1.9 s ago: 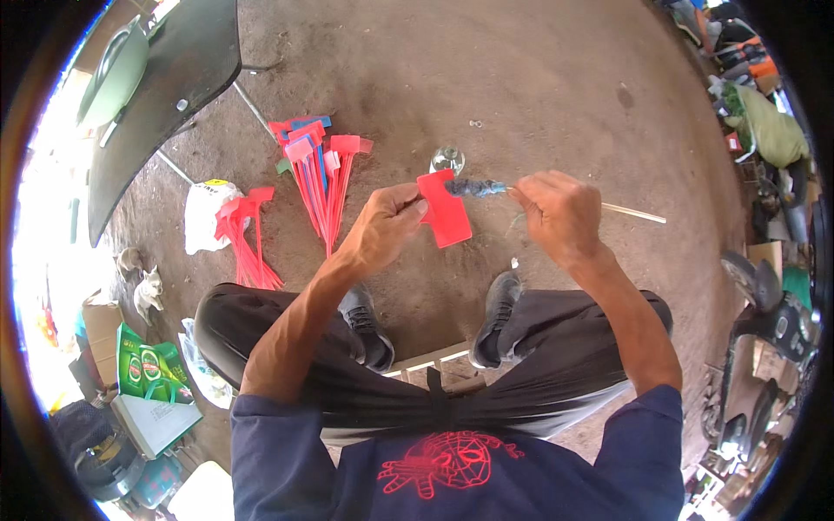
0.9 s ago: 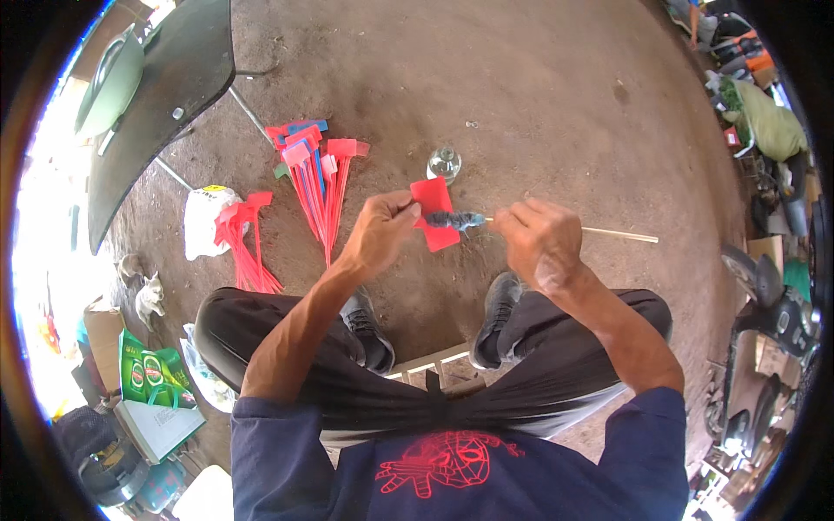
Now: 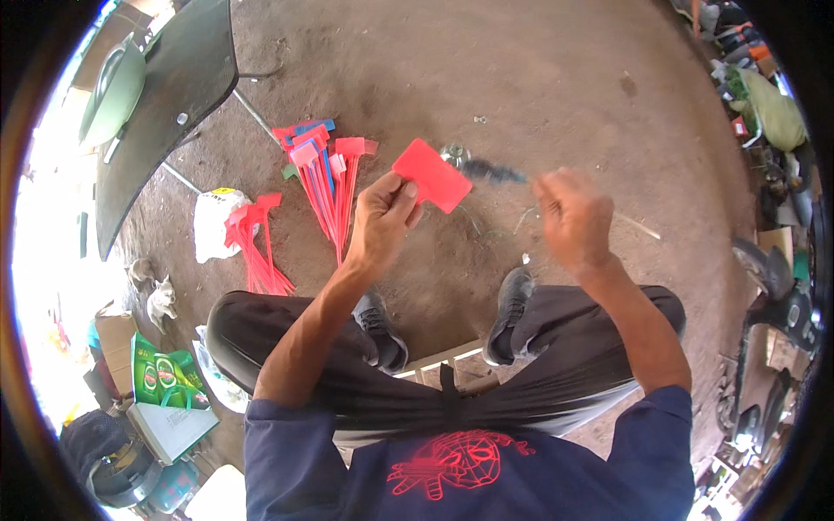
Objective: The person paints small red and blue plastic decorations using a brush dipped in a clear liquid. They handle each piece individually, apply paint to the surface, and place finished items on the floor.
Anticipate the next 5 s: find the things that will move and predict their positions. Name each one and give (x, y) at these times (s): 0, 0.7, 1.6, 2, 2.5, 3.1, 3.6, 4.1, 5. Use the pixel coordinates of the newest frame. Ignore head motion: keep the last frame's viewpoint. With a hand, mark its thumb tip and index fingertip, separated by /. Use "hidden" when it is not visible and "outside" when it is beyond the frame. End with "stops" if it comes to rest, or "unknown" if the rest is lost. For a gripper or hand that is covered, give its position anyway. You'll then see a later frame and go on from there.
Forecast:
wooden stick brush with dark cloth tip: (554, 191) (535, 221) (533, 222) (535, 218) (536, 217) (534, 221) (534, 217) (523, 224) (540, 208)
red plastic T-shaped tag: (430, 178) (432, 181) (446, 195) (444, 197) (441, 198) (440, 195) (434, 182) (436, 192) (443, 194)
left hand: (414, 183)/(419, 197) (432, 195)/(437, 188) (444, 205)/(442, 215) (438, 207)/(441, 208) (433, 204)/(436, 207) (437, 203)/(436, 210) (428, 194)/(434, 192) (433, 203)/(439, 199) (432, 205)/(442, 201)
right hand: (539, 185)/(544, 187) (514, 213)/(506, 203) (508, 214)/(498, 206) (511, 206)/(499, 198) (508, 213)/(499, 204) (511, 208)/(501, 201) (510, 201)/(512, 204) (499, 216)/(496, 218) (508, 205)/(505, 207)

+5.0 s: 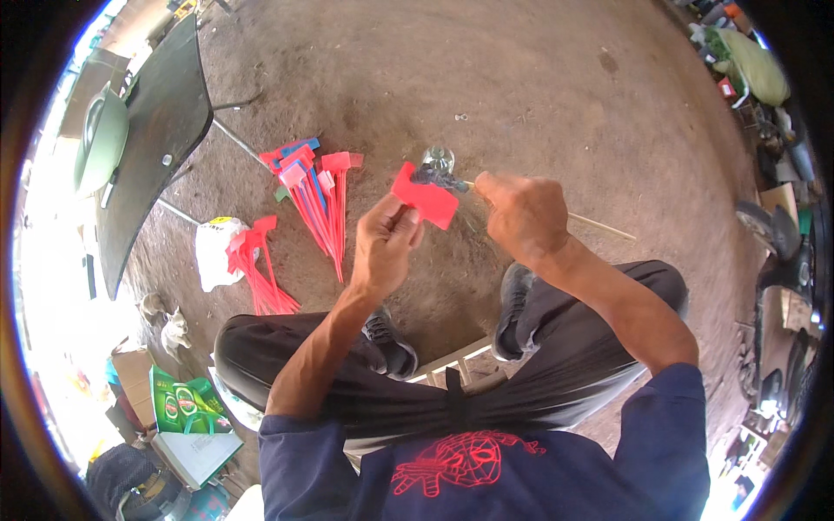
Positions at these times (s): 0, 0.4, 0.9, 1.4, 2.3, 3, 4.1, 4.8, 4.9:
wooden stick brush with dark cloth tip: (521, 201) (517, 210) (515, 211) (516, 203) (517, 202) (496, 175) (448, 216) (464, 179) (456, 190)
red plastic T-shaped tag: (424, 198) (431, 206) (403, 191) (414, 199) (376, 177) (263, 152) (335, 166) (359, 175) (316, 197)
left hand: (413, 211)/(423, 205) (417, 212)/(425, 203) (396, 200)/(406, 186) (399, 204)/(410, 194) (360, 186)/(368, 174) (294, 179)/(285, 163) (359, 198)/(358, 183) (362, 199)/(362, 194) (325, 214)/(324, 212)
right hand: (488, 201)/(486, 203) (488, 205)/(485, 207) (489, 204)/(487, 206) (492, 203)/(489, 204) (497, 197)/(498, 201) (495, 173)/(489, 166) (429, 204)/(415, 196) (461, 177)/(459, 174) (457, 190)/(455, 186)

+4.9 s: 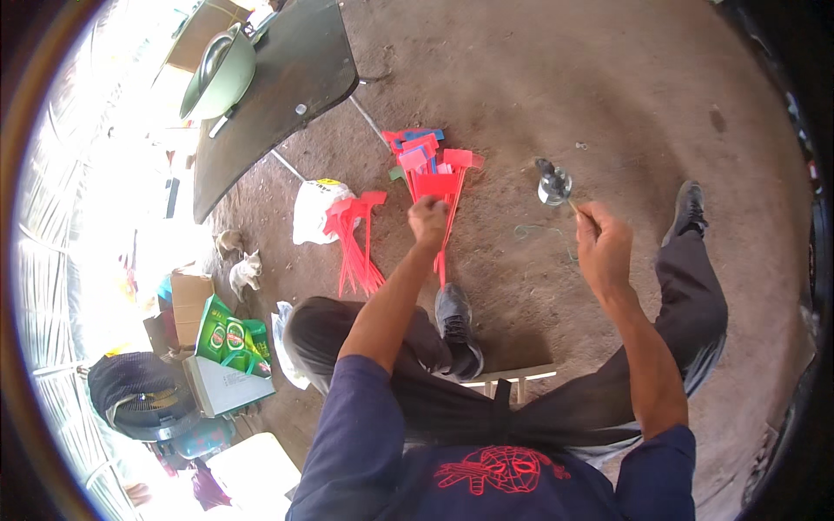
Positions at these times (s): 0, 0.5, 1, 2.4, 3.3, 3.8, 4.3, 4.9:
wooden stick brush with dark cloth tip: (579, 215) (583, 238) (579, 247) (568, 248) (605, 249) (621, 203) (660, 169) (624, 220)
red plastic T-shaped tag: (435, 186) (346, 210) hidden hidden hidden hidden hidden hidden
red plastic T-shaped tag with black writing: (412, 159) (412, 159) (412, 159) (412, 159) (439, 154) (511, 94) (608, 136) (605, 179)
left hand: (440, 205)/(440, 203) (357, 221)/(346, 219) (369, 230)/(362, 226) (371, 216)/(357, 209) (423, 176)/(422, 168) (503, 119)/(505, 125) (591, 174)/(604, 174) (574, 217)/(578, 225)
right hand: (580, 215)/(578, 211) (582, 237)/(580, 234) (579, 243)/(578, 240) (565, 246)/(563, 239) (604, 251)/(602, 247) (622, 204)/(614, 201) (640, 158)/(640, 154) (595, 208)/(599, 195)

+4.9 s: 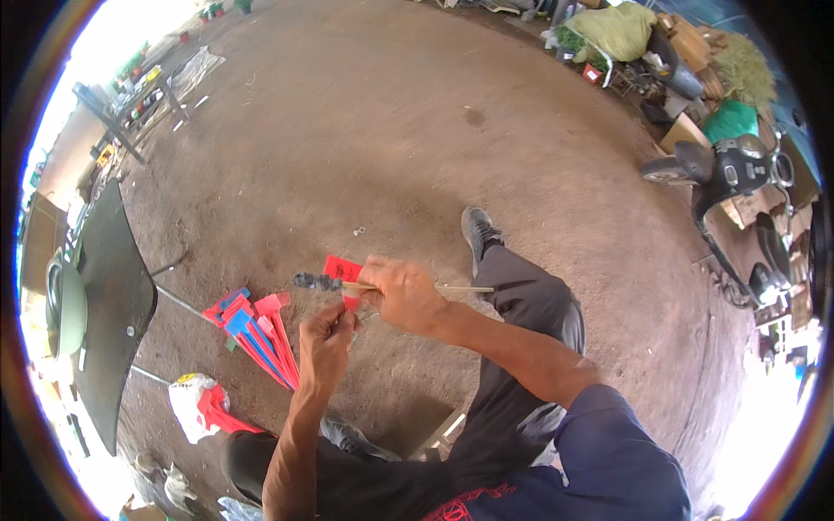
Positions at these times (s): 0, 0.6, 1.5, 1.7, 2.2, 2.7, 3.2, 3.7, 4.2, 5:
wooden stick brush with dark cloth tip: (391, 287) (374, 282) (384, 299) (384, 292) (382, 293) (386, 293) (381, 281) (396, 276) (430, 233) (400, 299)
red plastic T-shaped tag with black writing: (347, 275) (357, 280) (356, 287) (360, 287) (359, 284) (356, 288) (363, 290) (369, 286) (339, 294) (312, 280)
left hand: (349, 315)/(359, 317) (361, 315)/(373, 311) (355, 318)/(367, 329) (359, 317)/(366, 333) (362, 314)/(376, 311) (363, 311)/(377, 311) (364, 312)/(376, 311) (366, 314)/(382, 310) (334, 317)/(347, 320) (311, 302)/(327, 300)
right hand: (362, 296)/(358, 284) (374, 288)/(386, 285) (369, 309)/(367, 298) (366, 303)/(368, 292) (370, 298)/(375, 289) (379, 296)/(373, 289) (374, 288)/(380, 285) (381, 278)/(388, 283) (409, 230)/(412, 234) (378, 292)/(378, 294)

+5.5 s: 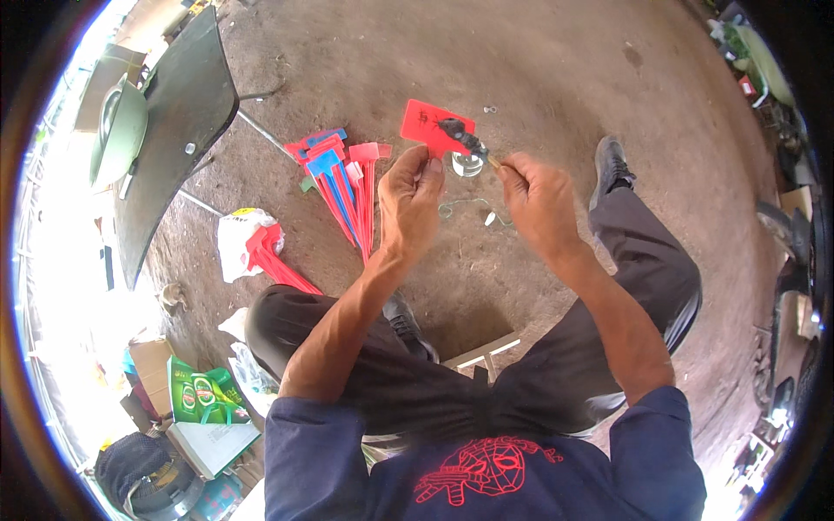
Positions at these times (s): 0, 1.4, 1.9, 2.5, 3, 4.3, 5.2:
red plastic T-shaped tag with black writing: (437, 129) (451, 132) (420, 129) (450, 143) (452, 146) (442, 126) (460, 156)
left hand: (436, 158)/(442, 160) (449, 169)/(454, 155) (421, 162)/(429, 165) (435, 169)/(445, 168) (446, 178)/(458, 173) (449, 164)/(453, 152) (458, 182)/(461, 168)

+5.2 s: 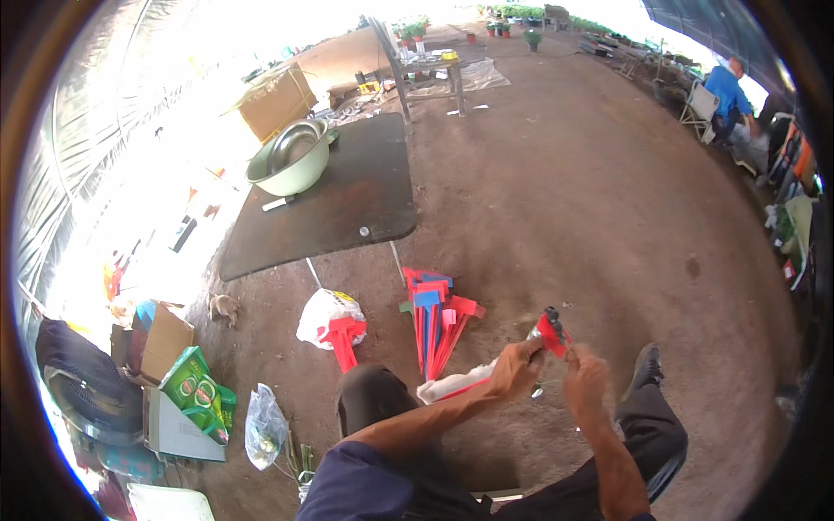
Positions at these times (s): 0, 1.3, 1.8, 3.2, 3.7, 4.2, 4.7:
wooden stick brush with dark cloth tip: (571, 357) (551, 371) (581, 346) (563, 367) (560, 368) stops
red plastic T-shaped tag with black writing: (550, 335) (530, 318) (508, 310) (534, 320) (533, 317) (534, 323) (531, 316)
left hand: (542, 351)/(547, 343) (533, 343)/(539, 335) (511, 324)/(513, 319) (531, 346)/(538, 340) stops

